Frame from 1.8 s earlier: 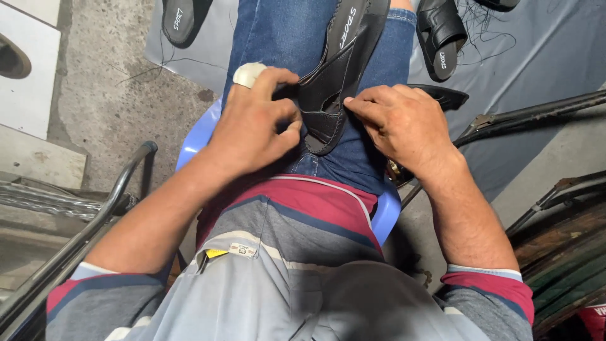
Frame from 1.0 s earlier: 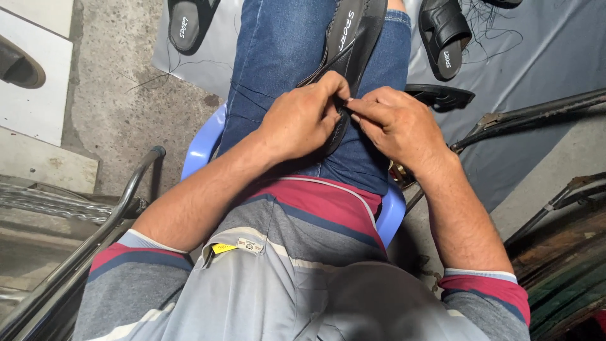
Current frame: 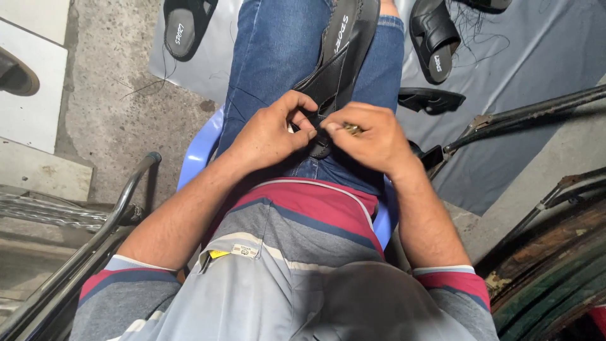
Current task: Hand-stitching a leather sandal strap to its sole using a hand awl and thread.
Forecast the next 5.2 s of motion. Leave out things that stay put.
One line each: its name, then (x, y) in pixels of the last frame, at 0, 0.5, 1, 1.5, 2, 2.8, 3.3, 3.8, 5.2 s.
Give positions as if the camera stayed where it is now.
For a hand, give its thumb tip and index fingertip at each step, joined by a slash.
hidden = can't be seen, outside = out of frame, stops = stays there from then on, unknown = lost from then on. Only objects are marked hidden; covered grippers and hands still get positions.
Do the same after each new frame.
black leather sandal: (341, 68) (340, 65) (337, 71) (354, 62) (341, 70) (337, 73) (342, 65) (344, 65) (337, 70)
brass-handled stitching awl: (351, 128) (352, 118) (367, 110) (382, 103) (383, 115) (351, 101) hidden hidden hidden
black stitching thread: (256, 99) (316, 113) (326, 116) (343, 91) (346, 105) (270, 112) hidden hidden hidden
left hand: (308, 136)/(312, 110) (317, 121)/(317, 105) (310, 123)/(302, 125) (333, 179)/(348, 191) (311, 111)/(327, 88) (108, 62)/(100, 32) (328, 111)/(325, 103) (333, 113)/(334, 109) (319, 126)/(326, 122)
right hand: (329, 126)/(323, 125) (329, 118)/(323, 112) (551, 32)/(572, 4) (363, 92)/(364, 91) (358, 101)/(353, 97) (376, 114)/(356, 99) (364, 108)/(347, 101) (367, 109)/(350, 101) (350, 114)/(342, 110)

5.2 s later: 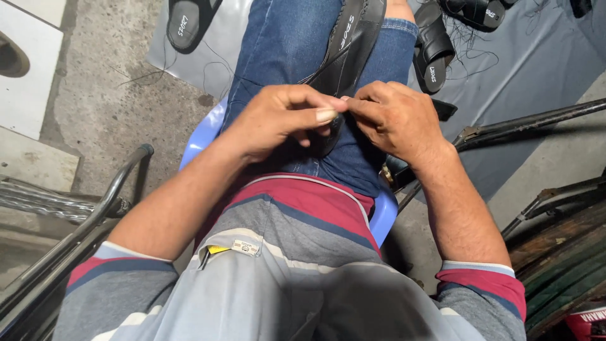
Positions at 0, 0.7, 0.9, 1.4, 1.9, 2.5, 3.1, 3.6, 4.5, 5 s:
brass-handled stitching awl: hidden hidden hidden (386, 111) (410, 124) (390, 116) (400, 102) (391, 110) (386, 100) (383, 94)
black stitching thread: hidden (259, 93) (259, 90) (259, 85) (363, 110) (351, 103) (354, 100) (354, 102) (354, 97) (354, 95)
left hand: (330, 117)/(337, 114) (331, 113)/(336, 95) (334, 99)/(350, 84) (310, 117)/(314, 95) (303, 114)/(304, 97) (302, 116)/(305, 96) (301, 121)/(305, 100) (303, 122)/(308, 100) (289, 101)/(293, 97) (308, 121)/(300, 118)
right hand: (356, 111)/(349, 106) (351, 107)/(344, 100) (374, 126)/(355, 105) (356, 113)/(356, 103) (375, 128)/(380, 112) (361, 108)/(363, 100) (370, 90)/(372, 94) (363, 101)/(364, 100) unknown

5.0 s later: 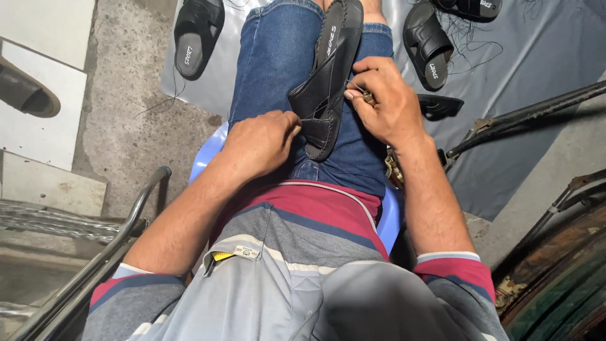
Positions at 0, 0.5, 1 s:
brass-handled stitching awl: (366, 97) (368, 108) (362, 111)
black stitching thread: (339, 100) (341, 107) (329, 93)
left hand: (298, 129)/(292, 127) (301, 137)/(303, 137) (318, 125)/(314, 102)
right hand: (350, 91)/(353, 82) (350, 106)/(351, 97) (341, 101)/(342, 97)

